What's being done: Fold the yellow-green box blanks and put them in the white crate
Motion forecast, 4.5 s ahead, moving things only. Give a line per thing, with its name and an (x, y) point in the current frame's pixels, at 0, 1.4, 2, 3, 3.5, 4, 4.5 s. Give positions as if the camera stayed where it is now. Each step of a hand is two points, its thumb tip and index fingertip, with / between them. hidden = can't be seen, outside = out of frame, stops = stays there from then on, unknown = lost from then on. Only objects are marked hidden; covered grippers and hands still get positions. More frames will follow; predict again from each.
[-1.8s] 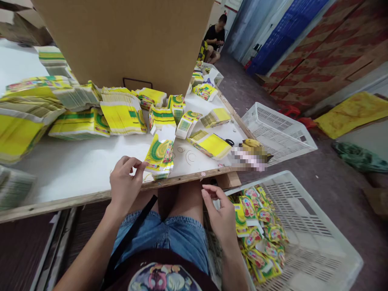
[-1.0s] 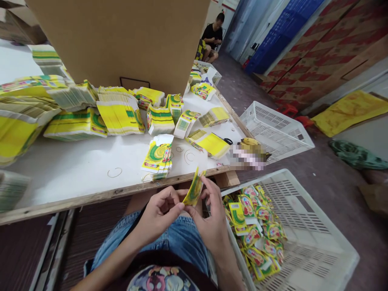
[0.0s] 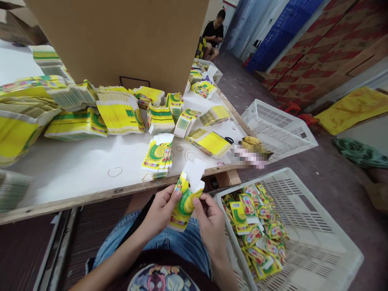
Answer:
yellow-green box blank: (186, 202) (193, 212) (192, 208) hidden hidden hidden hidden
yellow-green box blank: (157, 154) (157, 154) (157, 154) (158, 153) (185, 174) (186, 209) (190, 203)
left hand: (186, 192)/(191, 190) (194, 210)/(197, 190) (194, 207)/(195, 189) (158, 163)/(145, 151) (167, 183)/(167, 189) (188, 207)/(199, 199) (188, 198)/(187, 184)
right hand: (194, 198)/(190, 199) (199, 202)/(202, 193) (196, 204)/(201, 193) (253, 203)/(257, 197) (193, 192)/(200, 173) (191, 197)/(195, 189) (200, 195)/(202, 188)

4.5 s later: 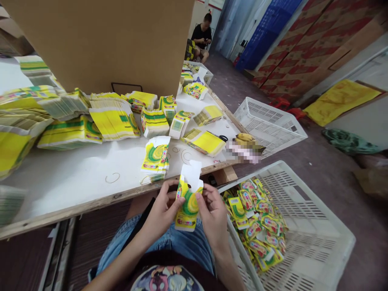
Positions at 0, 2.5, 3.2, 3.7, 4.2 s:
yellow-green box blank: (156, 154) (156, 154) (157, 151) (169, 189) (183, 206)
right hand: (198, 193)/(199, 187) (173, 182)/(175, 174) (146, 165)/(148, 170) (169, 224)/(164, 227) (189, 201)/(190, 193)

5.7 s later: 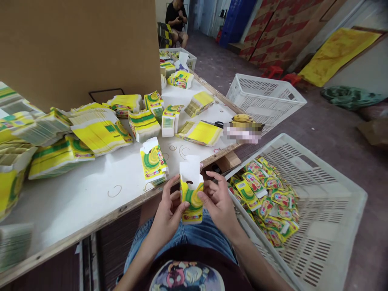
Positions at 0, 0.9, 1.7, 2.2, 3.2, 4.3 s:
yellow-green box blank: (192, 196) (198, 207) hidden hidden hidden hidden
yellow-green box blank: (152, 159) (152, 159) (152, 159) (147, 161) (184, 203) (195, 211)
left hand: (190, 201)/(181, 177) (197, 206)/(196, 188) (146, 170)/(139, 170) (148, 177)/(145, 183) (182, 197)/(189, 190) (192, 211)/(188, 192)
right hand: (199, 192)/(201, 176) (201, 199)/(200, 186) (230, 181)/(231, 175) (201, 183)/(198, 177) (194, 196)/(193, 192) (202, 198)/(198, 191)

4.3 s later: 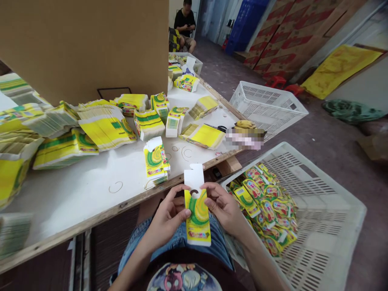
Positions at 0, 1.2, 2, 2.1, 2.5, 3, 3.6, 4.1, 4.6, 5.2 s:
yellow-green box blank: (155, 157) (155, 157) (151, 157) (155, 160) (198, 192) (186, 201) (197, 214) (197, 208) (199, 213) hidden
left hand: (194, 210)/(190, 191) (196, 205)/(195, 186) (149, 173)/(147, 180) (154, 176)/(152, 184) (187, 201)/(183, 209) (184, 192)/(192, 190) (193, 213)/(193, 194) (196, 205)/(198, 192) (198, 204)/(197, 188) (150, 169)/(143, 172)
right hand: (204, 198)/(200, 191) (204, 197)/(200, 187) (218, 185)/(215, 178) (213, 187)/(211, 176) (196, 194)/(200, 179) (198, 193)/(199, 179) (207, 198)/(200, 201) (212, 202)/(201, 194) (200, 197)/(198, 189) (229, 187)/(231, 182)

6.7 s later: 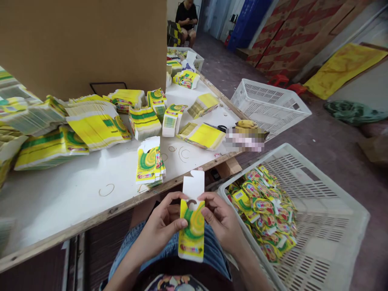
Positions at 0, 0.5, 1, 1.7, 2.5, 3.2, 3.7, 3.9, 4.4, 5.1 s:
yellow-green box blank: (193, 222) (193, 221) (193, 225) (248, 199) stops
yellow-green box blank: (148, 160) (148, 160) (148, 160) (150, 166) (186, 214) (195, 226) (192, 217) (191, 215) (194, 222) (190, 215)
left hand: (191, 221)/(187, 201) (190, 215)/(190, 198) (194, 217)/(191, 198) (149, 189)/(146, 197) (185, 206)/(189, 201) (194, 227)/(188, 198) (190, 217)/(193, 195) (188, 217)/(190, 195) (194, 218)/(191, 196) (189, 215)/(189, 192)
right hand: (201, 207)/(198, 203) (205, 207)/(195, 202) (197, 207)/(192, 198) (201, 201)/(201, 188) (195, 204)/(192, 203) (205, 204)/(200, 209) (201, 209)/(195, 195) (202, 209)/(196, 199) (200, 206)/(198, 194) (195, 206)/(196, 193)

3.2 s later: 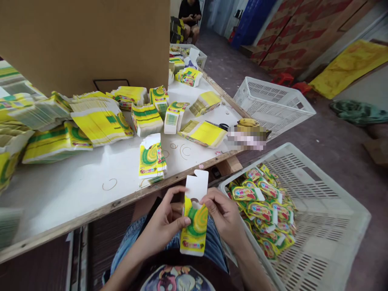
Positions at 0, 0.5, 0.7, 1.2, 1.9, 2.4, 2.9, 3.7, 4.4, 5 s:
yellow-green box blank: (195, 219) (192, 211) (191, 210) (194, 216) (190, 210) (191, 212) (195, 206) hidden hidden hidden
yellow-green box blank: (150, 156) (150, 156) (150, 156) (150, 156) (150, 156) (150, 156) (150, 156) (148, 156) (187, 195) (184, 212)
left hand: (194, 220)/(189, 193) (190, 211)/(193, 190) (188, 211)/(191, 191) (194, 212)/(192, 191) (189, 210)/(190, 188) (190, 211)/(191, 193) (189, 210)/(194, 201) (142, 169)/(138, 174) (181, 208)/(175, 222) (185, 209)/(194, 203)
right hand: (205, 199)/(200, 204) (200, 203)/(196, 191) (202, 204)/(197, 194) (200, 201)/(199, 190) (195, 202)/(196, 189) (200, 199)/(195, 191) (204, 197)/(206, 194) (239, 187)/(241, 185) (187, 201)/(194, 180) unknown

